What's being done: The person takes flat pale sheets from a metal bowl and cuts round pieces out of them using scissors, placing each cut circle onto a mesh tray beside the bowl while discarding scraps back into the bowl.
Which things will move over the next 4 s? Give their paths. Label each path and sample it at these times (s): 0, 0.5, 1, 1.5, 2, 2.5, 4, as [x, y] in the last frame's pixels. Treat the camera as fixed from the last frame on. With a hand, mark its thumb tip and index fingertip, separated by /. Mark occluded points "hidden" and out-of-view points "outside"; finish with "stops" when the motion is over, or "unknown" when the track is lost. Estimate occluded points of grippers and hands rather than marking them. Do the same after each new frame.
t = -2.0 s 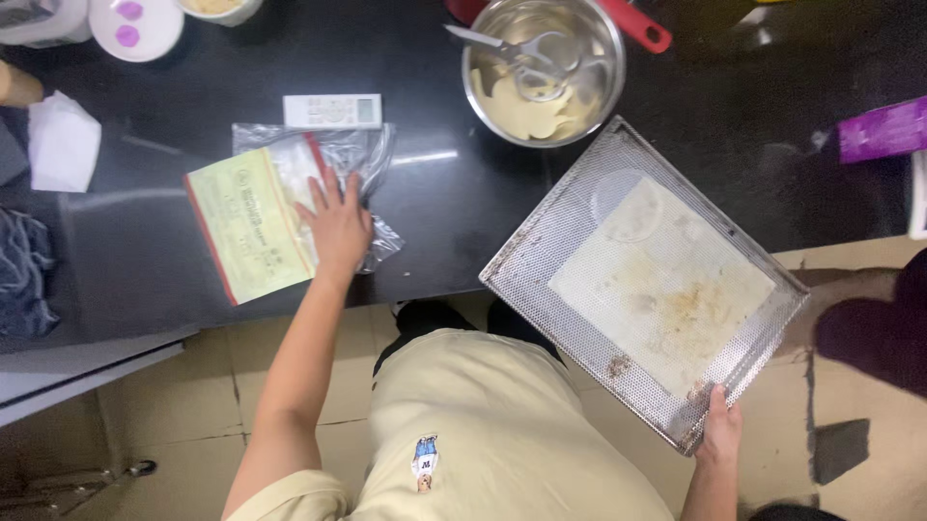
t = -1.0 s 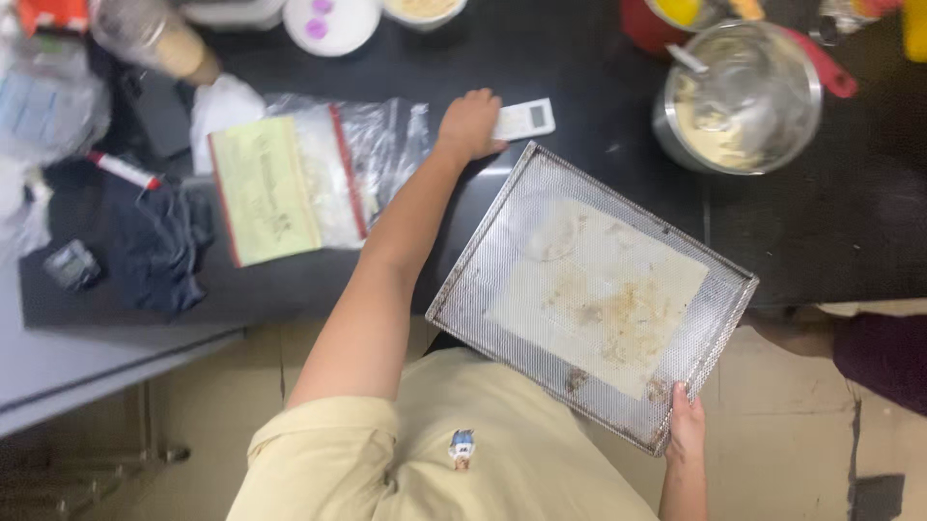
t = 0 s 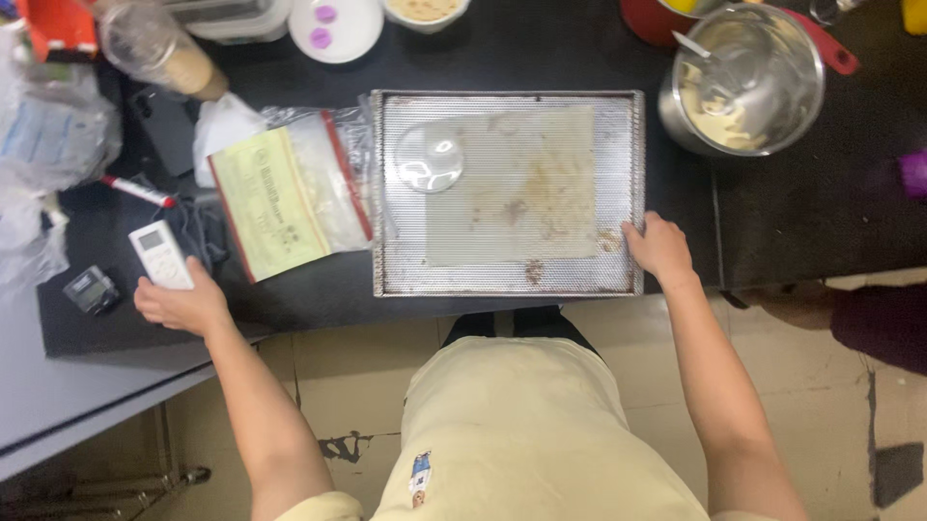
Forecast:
white remote control: [164, 263] [229, 269] stops
steel mixing bowl: [743, 81] [743, 81] [754, 81] [776, 78] [746, 151] stops
gray-handled scissors: [727, 67] [727, 60] [723, 54] [841, 125] [826, 127] [831, 171] [703, 221]
large pale dough sheet with round shape: hidden hidden hidden [744, 117] [752, 112] [755, 125] [760, 94]
left hand: [186, 246]/[120, 267] [549, 292]/[544, 259] [630, 208]/[630, 191] [730, 94]/[728, 86] [752, 97]/[750, 86] [740, 118]/[732, 106] [753, 85]/[738, 85]
right hand: [618, 220]/[642, 220] [733, 78]/[757, 42] [743, 74]/[765, 45] [811, 134]/[862, 127] [790, 143]/[815, 133] [800, 183]/[817, 190] [713, 241]/[690, 247]

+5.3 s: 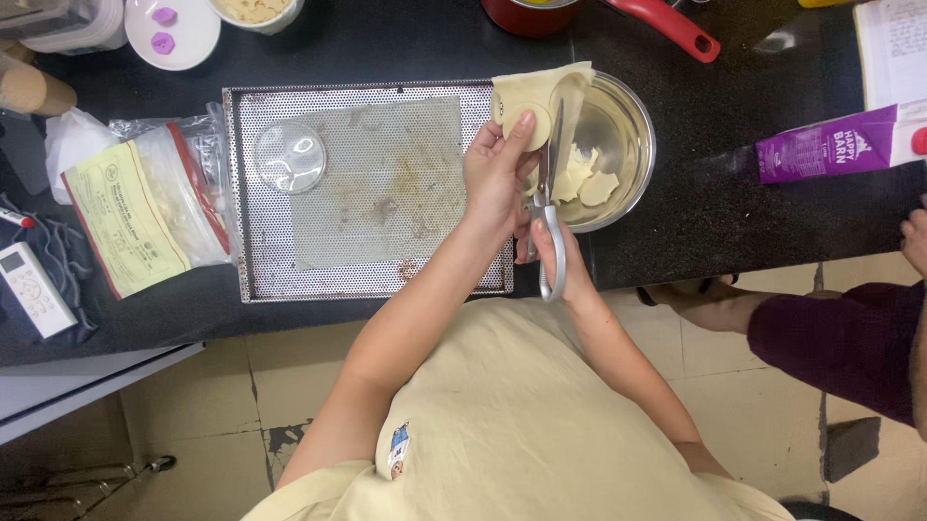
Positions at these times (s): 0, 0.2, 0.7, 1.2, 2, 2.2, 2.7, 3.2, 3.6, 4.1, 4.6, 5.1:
gray-handled scissors: [546, 203] [547, 200] [552, 193] [557, 196] [562, 203] [564, 202] [562, 202] [567, 209] [576, 200] [574, 209] [558, 197] [553, 194]
large pale dough sheet with round shape: [536, 116] [536, 112] [536, 110] [535, 109] [546, 108] [546, 110] [540, 106] [556, 102] [569, 128] [549, 116] [539, 109] [530, 118]
left hand: [526, 119]/[525, 114] [527, 117]/[528, 113] [524, 115]/[525, 114] [526, 110]/[525, 110] [545, 115]/[537, 119] [546, 115]/[540, 119] [543, 107]/[536, 113] [552, 96]/[560, 100] [573, 125]/[575, 127] [550, 114]/[558, 108] [542, 109]/[549, 99] [538, 117]/[543, 110]
right hand: [538, 221]/[518, 224] [540, 216]/[516, 216] [545, 213]/[531, 219] [547, 216]/[542, 226] [553, 228]/[541, 225] [556, 226]/[541, 226] [554, 224]/[548, 234] [561, 225]/[547, 237] [577, 219]/[549, 225] [572, 224]/[552, 245] [553, 220]/[530, 215] [556, 216]/[523, 213]

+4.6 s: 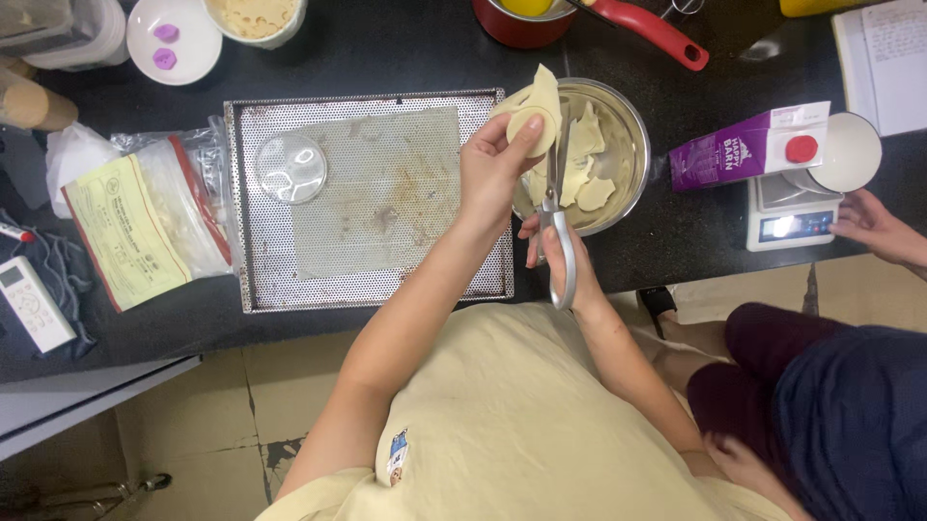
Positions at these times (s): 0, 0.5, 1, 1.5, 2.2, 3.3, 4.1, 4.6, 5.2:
gray-handled scissors: [553, 207] [548, 204] [551, 205] [559, 207] [564, 213] [578, 221] [571, 228] stops
left hand: [536, 122]/[542, 112] [532, 130]/[537, 122] [535, 135]/[537, 129] [539, 131]/[542, 122] [537, 136]/[534, 128] [548, 132]/[548, 121] [562, 122]/[564, 122] [563, 130]/[561, 138] [554, 130]/[548, 135]
right hand: [548, 230]/[526, 225] [551, 226]/[519, 224] [546, 227]/[524, 224] [555, 229]/[539, 233] [557, 239]/[551, 247] [566, 248]/[569, 258] [569, 255]/[550, 257] stops

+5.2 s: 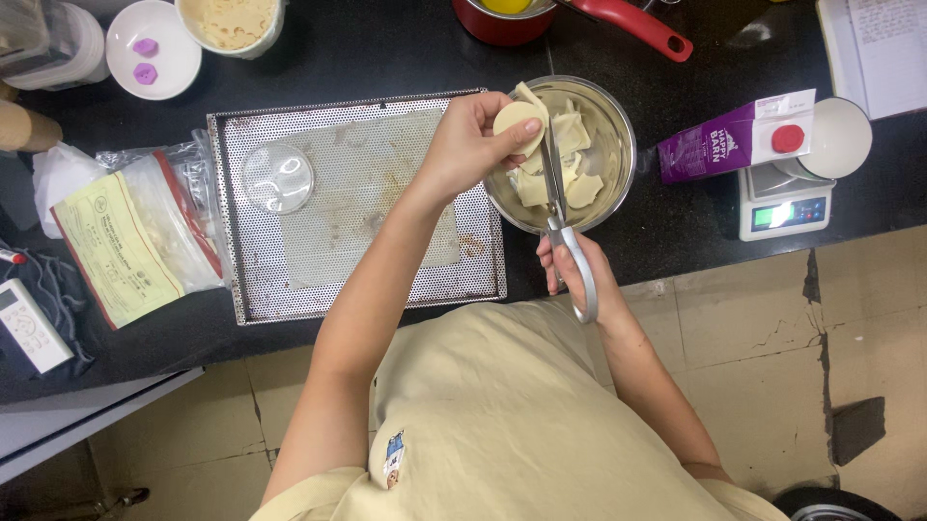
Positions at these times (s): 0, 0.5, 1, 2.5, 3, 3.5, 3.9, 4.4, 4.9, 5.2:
gray-handled scissors: [561, 223] [562, 212] [565, 215] [599, 195] [643, 213] [671, 237] [662, 226] [638, 210] [588, 212] [587, 207]
large pale dough sheet with round shape: [519, 124] [530, 132] [521, 137] [363, 169] stops
small pale dough piece: [584, 191] [584, 191] [584, 191] [584, 191] [584, 191] [587, 195] [600, 194] [601, 180] [568, 120] [569, 126]
left hand: [539, 123]/[533, 129] [546, 129]/[545, 135] [538, 132]/[534, 140] [348, 156]/[326, 140] [536, 181]/[550, 176] [568, 204]/[598, 174] [610, 213]/[608, 190] [613, 183]/[611, 177] [564, 124]/[559, 113] [571, 131]/[563, 120]
right hand: [556, 247]/[542, 253] [555, 235]/[543, 244] [559, 241]/[557, 253] [597, 218]/[577, 227] [638, 237]/[613, 241] [668, 262]/[639, 264] [663, 242]/[627, 250] [638, 227]/[609, 239] [582, 231]/[564, 226] [583, 226]/[562, 221]

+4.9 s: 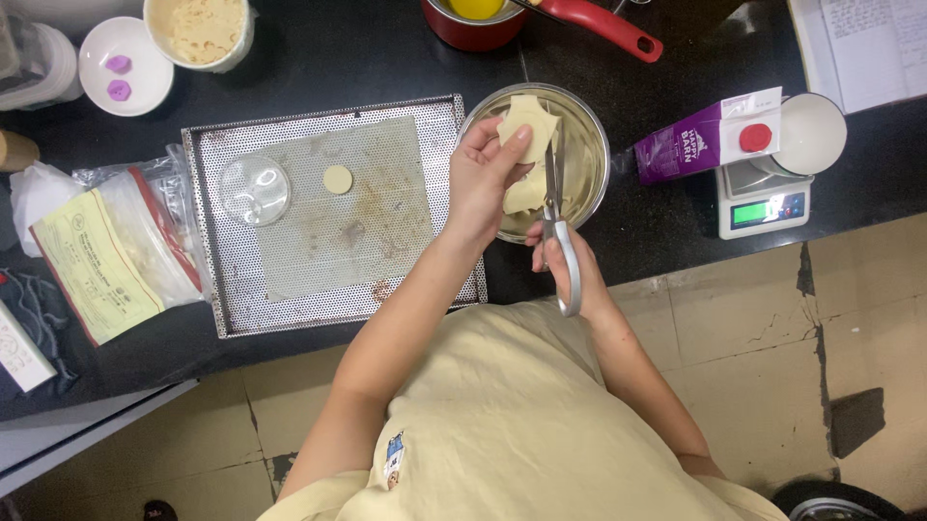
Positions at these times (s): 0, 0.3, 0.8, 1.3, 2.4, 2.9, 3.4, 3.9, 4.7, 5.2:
gray-handled scissors: [555, 219] [553, 214] [556, 212] [557, 210] [567, 223] [571, 226] [572, 230] [576, 219] [564, 217] [564, 218]
small pale dough piece: [527, 129] [528, 135] [529, 139] [529, 139] [524, 148] [520, 151] [511, 157] [537, 129] [536, 146] [533, 150]
left hand: [523, 133]/[519, 122] [528, 140]/[522, 128] [531, 145]/[523, 131] [531, 146]/[525, 131] [530, 150]/[528, 137] [525, 153]/[525, 139] [517, 160]/[519, 148] [541, 124]/[550, 121] [554, 143]/[553, 147] [550, 147]/[549, 154]
right hand: [548, 238]/[532, 233] [548, 234]/[530, 228] [551, 234]/[531, 230] [553, 230]/[533, 233] [562, 245]/[557, 256] [563, 252]/[565, 261] [566, 255]/[575, 269] [564, 243]/[567, 256] [560, 238]/[545, 243] [559, 240]/[547, 247]

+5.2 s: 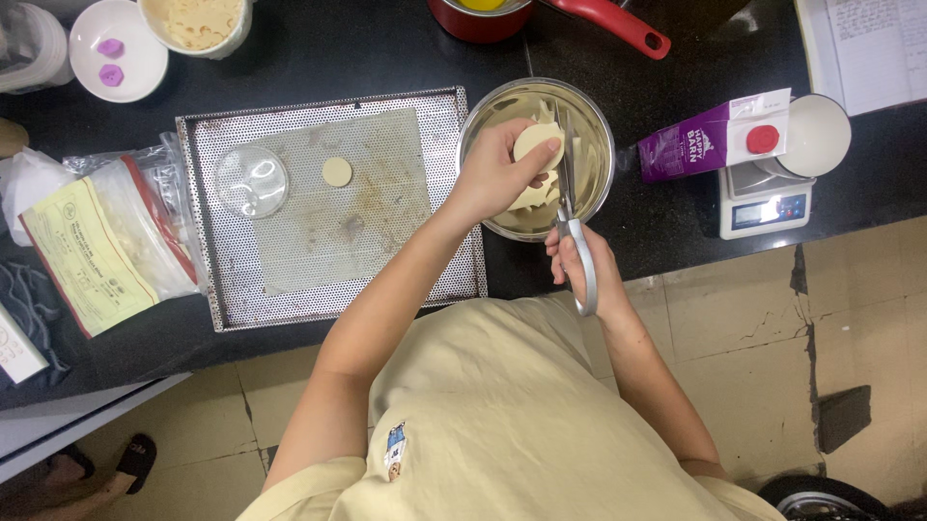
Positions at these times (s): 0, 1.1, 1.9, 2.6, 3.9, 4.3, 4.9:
small pale dough piece: [539, 146] [518, 155] [532, 143] [537, 149] [519, 150] [517, 145] [535, 151]
left hand: [557, 143]/[555, 150] [538, 160]/[532, 167] [551, 135]/[548, 142] [553, 140]/[553, 145] [539, 144]/[532, 155] [535, 142]/[531, 150] [551, 142]/[553, 142]
right hand: [563, 237]/[550, 244] [561, 253]/[564, 267] [563, 247]/[559, 251] [559, 244]/[546, 247] [554, 245]/[554, 256] [556, 245]/[561, 262] [564, 243]/[552, 244]

